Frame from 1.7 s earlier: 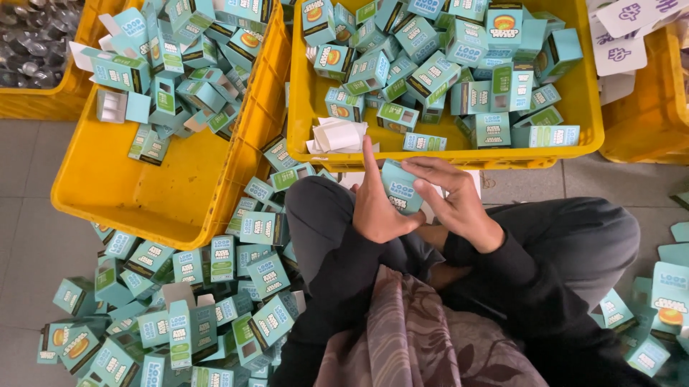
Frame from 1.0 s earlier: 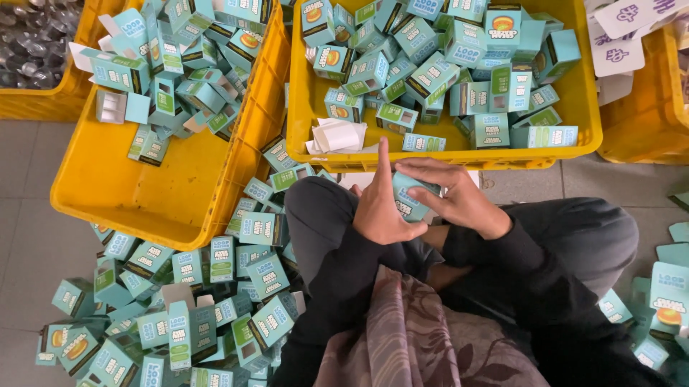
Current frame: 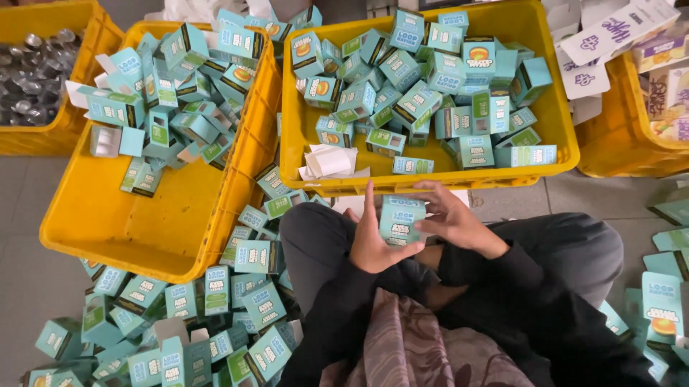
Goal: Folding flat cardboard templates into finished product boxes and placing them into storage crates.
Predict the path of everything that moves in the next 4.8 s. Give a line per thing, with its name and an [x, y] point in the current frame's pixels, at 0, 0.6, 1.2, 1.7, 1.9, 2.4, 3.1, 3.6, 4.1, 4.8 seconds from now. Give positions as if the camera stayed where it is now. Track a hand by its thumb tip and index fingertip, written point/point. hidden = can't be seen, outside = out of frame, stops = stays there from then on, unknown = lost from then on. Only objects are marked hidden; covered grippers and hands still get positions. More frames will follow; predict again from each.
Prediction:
teal cardboard product box: [402, 220] [344, 71] stops
teal cardboard product box: [662, 309] [662, 309] [668, 296] [622, 242] [569, 180] [361, 172] [237, 183] [249, 163] [290, 169] [298, 178]
white paper insert: [332, 161] [332, 161] [332, 161] [332, 161] [332, 161] [332, 161] [330, 166] [332, 151] [335, 175] hidden
left hand: [418, 239]/[364, 185] [382, 213]/[362, 189] [386, 218]/[378, 199] [394, 215]/[385, 199] [421, 224]/[399, 188] [393, 189]/[353, 167] [292, 181]/[264, 185] [310, 173]/[275, 177] [333, 176]/[312, 170] [335, 172]/[315, 171]
right hand: [416, 224]/[414, 187] [423, 141]/[433, 119] [635, 294]/outside unknown

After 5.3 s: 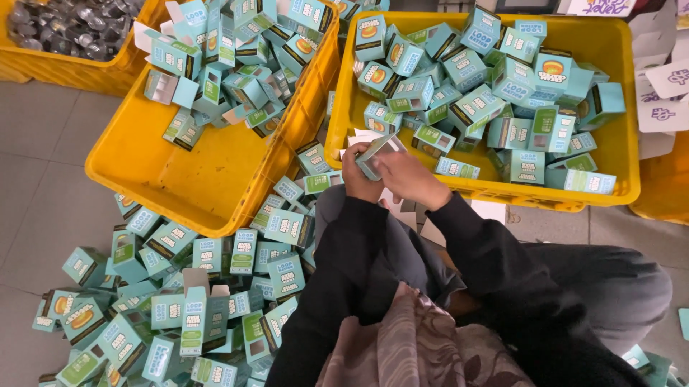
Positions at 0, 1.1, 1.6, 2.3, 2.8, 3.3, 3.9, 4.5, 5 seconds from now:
teal cardboard product box: [379, 156] [449, 205] [455, 218] [457, 217] [459, 213] [453, 212] [456, 227] [456, 211] [449, 212]
left hand: [385, 164]/[365, 151] [465, 223]/[444, 177] [468, 235]/[458, 194] [465, 228]/[463, 197] [475, 221]/[465, 186] [456, 209]/[443, 180] [457, 214]/[450, 202] [485, 240]/[437, 169] [465, 241]/[434, 179]
right hand: [377, 166]/[378, 183] [465, 201]/[462, 196] [472, 214]/[463, 203] [467, 211]/[457, 212] [466, 207]/[450, 214] [472, 221]/[482, 180] [471, 208]/[474, 204] [470, 201]/[497, 173] [467, 211]/[489, 203]

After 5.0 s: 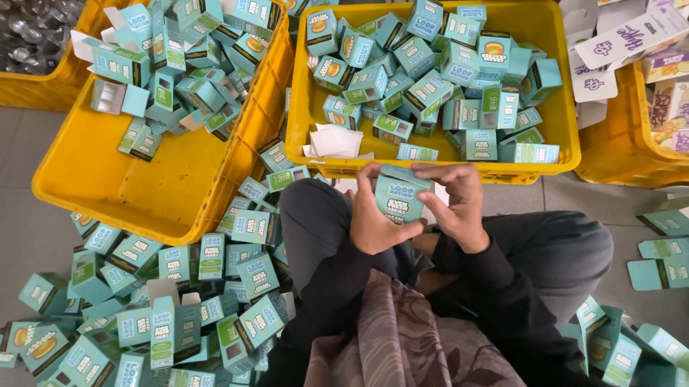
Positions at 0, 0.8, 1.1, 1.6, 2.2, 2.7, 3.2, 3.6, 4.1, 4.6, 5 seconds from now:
teal cardboard product box: [402, 196] [405, 194] [402, 193] [407, 198] [417, 200] [427, 201] [422, 201] [410, 199] [385, 114] [376, 64] [376, 64]
left hand: [420, 222]/[384, 165] [417, 217]/[374, 154] [413, 216]/[368, 153] [420, 220]/[369, 153] [447, 222]/[392, 154] [448, 203]/[417, 159] [441, 201]/[408, 167] [425, 203]/[393, 174] [336, 184]/[311, 166] [339, 187]/[338, 185] [331, 189]/[344, 189]
right hand: [418, 193]/[437, 183] [413, 181]/[407, 166] [412, 178]/[403, 168] [399, 193]/[393, 168] [414, 193]/[405, 172] [434, 182]/[436, 164] [427, 178]/[429, 170] [414, 185]/[417, 178] [394, 104]/[391, 108] [473, 179]/[475, 179] [666, 301]/outside

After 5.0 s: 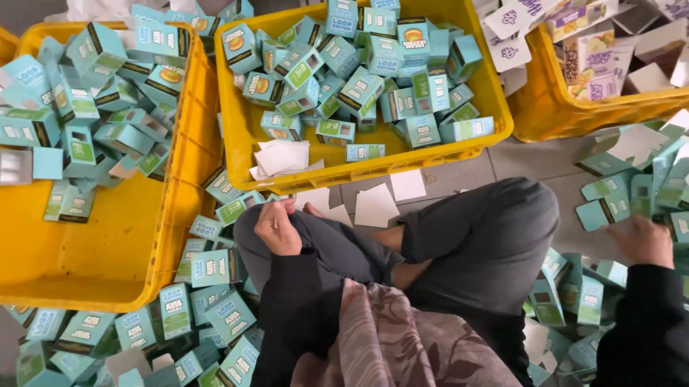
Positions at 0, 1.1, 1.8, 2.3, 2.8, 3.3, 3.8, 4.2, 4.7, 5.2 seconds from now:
teal cardboard product box: hidden [624, 167] [327, 172] [313, 129] [203, 153] [201, 155] [261, 147] [295, 152] [297, 152] [314, 147]
white paper insert: [284, 157] [284, 157] [284, 157] [284, 157] [284, 157] [275, 157] [328, 136] [337, 137] [339, 143] [352, 138]
left hand: [280, 206]/[294, 203] [368, 198]/[351, 179] [347, 187]/[314, 138] [318, 154]/[295, 127] [234, 149]/[201, 158] [232, 148]/[202, 159] [275, 151]/[258, 146] [285, 158]/[293, 156] [297, 158]/[296, 151] [323, 171]/[305, 147]
right hand: [605, 229]/[634, 230] [613, 164]/[630, 135] [323, 187]/[337, 152] [335, 119]/[326, 101] [288, 163]/[277, 152] [283, 158]/[271, 153] [341, 148]/[349, 115] [349, 154]/[354, 126] [341, 165]/[351, 132] [366, 153]/[363, 126]

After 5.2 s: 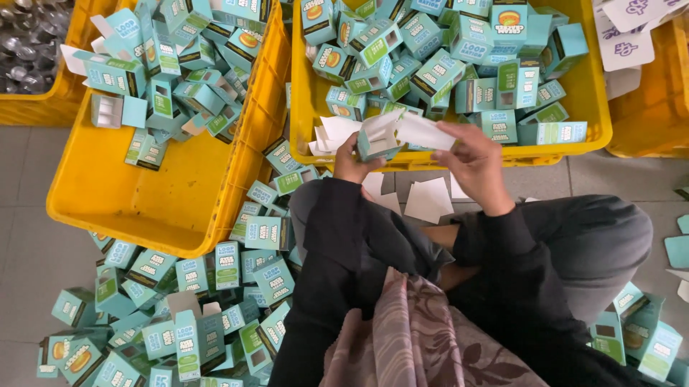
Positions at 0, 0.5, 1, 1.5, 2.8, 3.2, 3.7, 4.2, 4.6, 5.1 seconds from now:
teal cardboard product box: [381, 137] [378, 142] [381, 140] [381, 139] [410, 169] [421, 197] [413, 179] stops
white paper insert: [424, 132] [392, 141] hidden hidden hidden hidden hidden hidden hidden hidden
left hand: [386, 162]/[372, 135] [386, 157]/[371, 130] [382, 150]/[372, 130] [378, 149]/[370, 129] [421, 185]/[374, 137] [427, 208]/[406, 167] [438, 205]/[378, 146] [433, 206]/[381, 152] [428, 208]/[369, 151] [426, 209]/[365, 149]
right hand: [437, 150]/[440, 121] [409, 155]/[390, 140] [386, 150]/[380, 142] [388, 152]/[382, 150] [421, 166]/[426, 128] [432, 177]/[434, 167] [424, 175]/[427, 161] [425, 164]/[424, 152] [432, 162]/[418, 153] [412, 183]/[407, 155]

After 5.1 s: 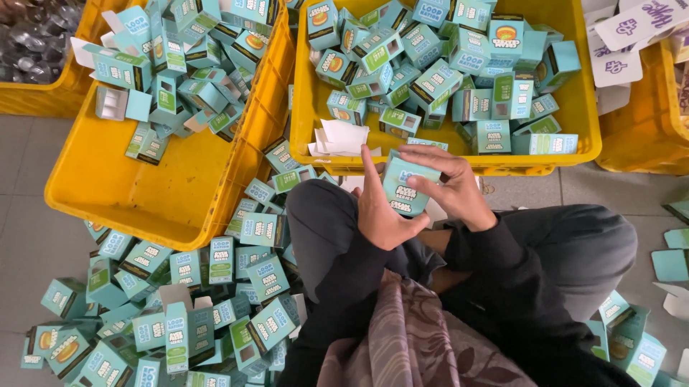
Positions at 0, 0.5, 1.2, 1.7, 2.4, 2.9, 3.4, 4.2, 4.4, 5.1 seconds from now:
teal cardboard product box: [409, 184] [409, 186] [426, 192] [415, 184] [409, 183] [423, 214] [439, 46] [417, 54] stops
bunch of open teal boxes: hidden hidden hidden hidden hidden hidden hidden [603, 332] [641, 332] [548, 224]
left hand: [419, 210]/[362, 147] [422, 212]/[364, 150] [443, 220]/[392, 148] [436, 212]/[383, 143] [430, 208]/[388, 146] [428, 241]/[416, 174] [346, 148]/[332, 134] [363, 167]/[354, 148] [366, 173]/[356, 152] [380, 165]/[376, 142]
right hand: [406, 183]/[403, 155] [404, 185]/[400, 160] [424, 176]/[417, 170] [428, 182]/[430, 160] [432, 189]/[432, 174] [439, 216]/[443, 199] [488, 48]/[482, 61] [611, 301]/[636, 277] [580, 303]/[599, 279] [550, 268]/[578, 255]

